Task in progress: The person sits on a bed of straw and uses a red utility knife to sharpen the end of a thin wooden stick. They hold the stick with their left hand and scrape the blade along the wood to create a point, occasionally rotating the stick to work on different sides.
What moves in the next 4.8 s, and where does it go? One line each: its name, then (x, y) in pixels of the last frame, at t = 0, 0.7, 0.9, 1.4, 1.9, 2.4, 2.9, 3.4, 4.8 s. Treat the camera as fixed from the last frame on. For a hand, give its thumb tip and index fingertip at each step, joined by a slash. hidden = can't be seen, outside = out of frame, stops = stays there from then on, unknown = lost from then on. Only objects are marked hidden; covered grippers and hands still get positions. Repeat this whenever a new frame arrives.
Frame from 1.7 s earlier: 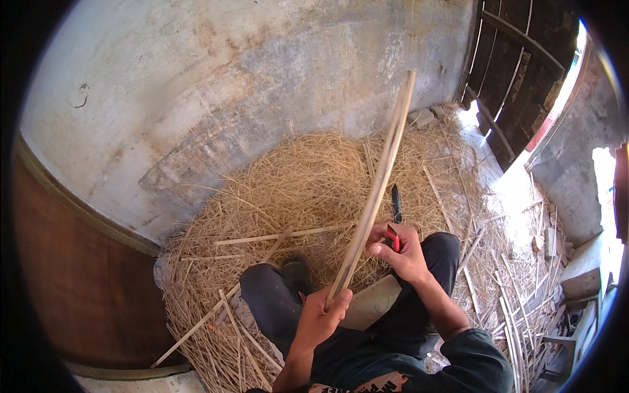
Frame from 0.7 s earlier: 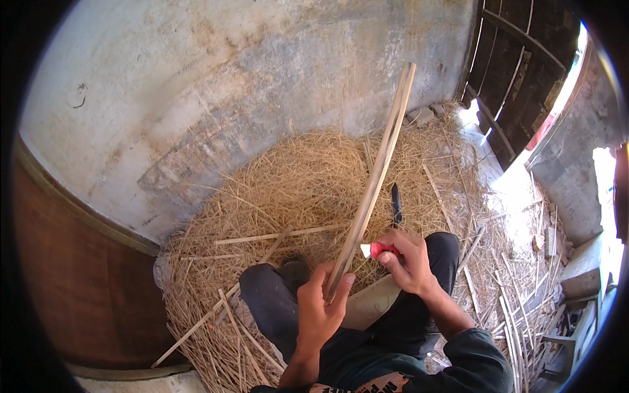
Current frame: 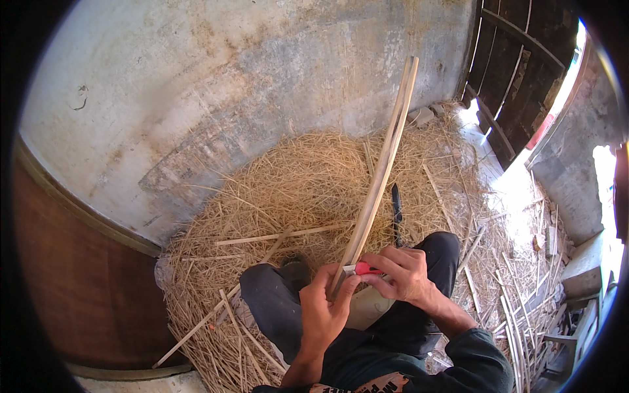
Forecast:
pair of thin wooden sticks: (380, 180) (393, 223) (381, 202) (374, 190) (371, 189) (362, 194) (353, 200) (371, 192) (358, 222)
red utility knife: (369, 269) (427, 192) (401, 231) (365, 274) (362, 271) (359, 265) (371, 258) (359, 276) (419, 197)
left hand: (357, 274)/(349, 267) (356, 296)/(351, 301) (352, 293)/(348, 295) (353, 279)/(347, 278) (345, 279)/(341, 283) (341, 284)/(336, 289) (337, 289)/(332, 289) (345, 281)/(338, 281) (334, 303)/(333, 309)
right hand: (361, 278)/(364, 259) (417, 196)/(418, 189) (392, 234)/(396, 223) (358, 282)/(361, 264) (355, 280)/(360, 261) (360, 263)/(363, 249) (362, 261)/(365, 251) (352, 283)/(356, 266) (409, 198)/(410, 190)

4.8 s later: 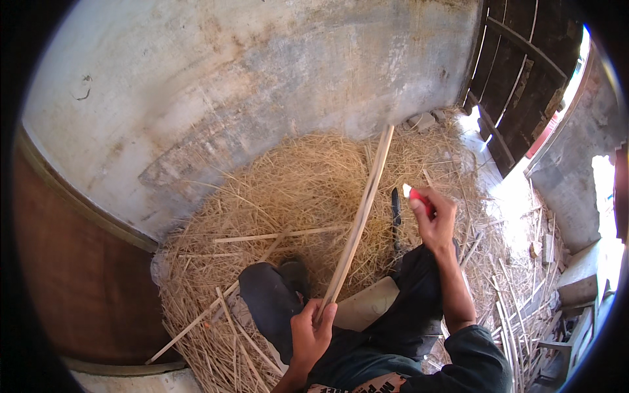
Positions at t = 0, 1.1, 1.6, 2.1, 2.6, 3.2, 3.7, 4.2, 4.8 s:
pair of thin wooden sticks: (360, 223) (365, 199) (385, 249) (378, 215) (379, 198) (378, 192) (386, 223) (377, 199) (372, 205)
red utility knife: (421, 200) (363, 270) (439, 165) (396, 229) (390, 235) (368, 269) (431, 199) (365, 277) (371, 261)
left hand: (334, 304)/(332, 309) (346, 286)/(343, 289) (346, 322)/(343, 326) (343, 296)/(338, 300) (348, 276)/(340, 269) (358, 277)/(341, 269) (356, 299)/(343, 295) (354, 283)/(342, 274) (347, 285)/(336, 283)
right hand: (411, 201)/(412, 193) (355, 278)/(360, 262) (429, 164)/(428, 164) (373, 230)/(366, 221) (375, 245)/(378, 231) (359, 276)/(364, 260) (418, 204)/(420, 198) (359, 284)/(363, 267) (367, 258)/(371, 247)

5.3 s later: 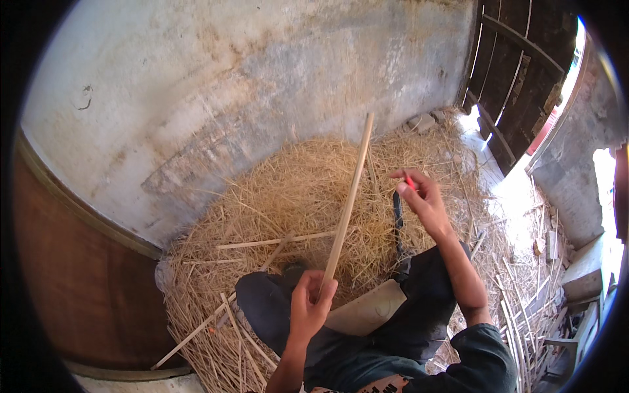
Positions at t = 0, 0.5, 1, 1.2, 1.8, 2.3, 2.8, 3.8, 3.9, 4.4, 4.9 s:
pair of thin wooden sticks: (348, 206) (381, 165) (386, 159) (385, 158) (379, 157) (368, 154) (374, 161) (366, 164) (363, 165) (361, 159) (358, 157)
red utility knife: (410, 184) (398, 168) (397, 179) (396, 180) (392, 174) (362, 215) (373, 200) (371, 199) (372, 198) (378, 195) (359, 219)
left hand: (334, 280)/(331, 281) (357, 215)/(369, 227) (354, 215)/(370, 229) (353, 219)/(373, 232) (355, 223)/(361, 240) (348, 220)/(351, 236) (350, 229)/(347, 236) (346, 226)/(354, 231) (346, 224)/(352, 229) (346, 221)/(355, 227) (347, 225)/(348, 225)
right hand: (398, 186)/(394, 179) (376, 175)/(375, 172) (376, 183)/(378, 180) (376, 185)/(378, 182) (383, 180)/(384, 173) (361, 223)/(361, 209) (371, 202)/(373, 192) (360, 205)/(362, 196) (363, 202)/(363, 194) (371, 198)/(370, 189) (357, 227)/(357, 211)

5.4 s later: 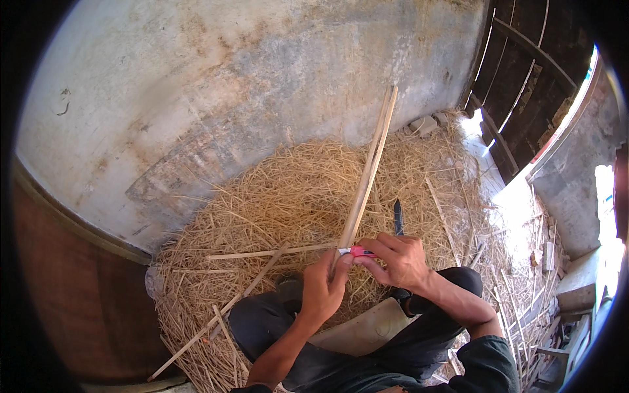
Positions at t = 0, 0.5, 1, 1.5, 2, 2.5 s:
pair of thin wooden sticks: (366, 187) (368, 186) (369, 186) (372, 190) (373, 209) (384, 191)
red utility knife: (364, 253) (364, 252) (366, 248) (377, 235) (440, 173) (395, 222)
left hand: (348, 256)/(347, 263) (347, 258)/(346, 265) (347, 260)/(346, 266) (349, 263)/(345, 272) (348, 272)/(347, 281) (351, 263)/(356, 272)
right hand: (359, 262)/(363, 247) (362, 260)/(365, 244) (361, 256)/(365, 242) (371, 239)/(374, 228) (434, 174)/(436, 169) (373, 229)/(376, 222)

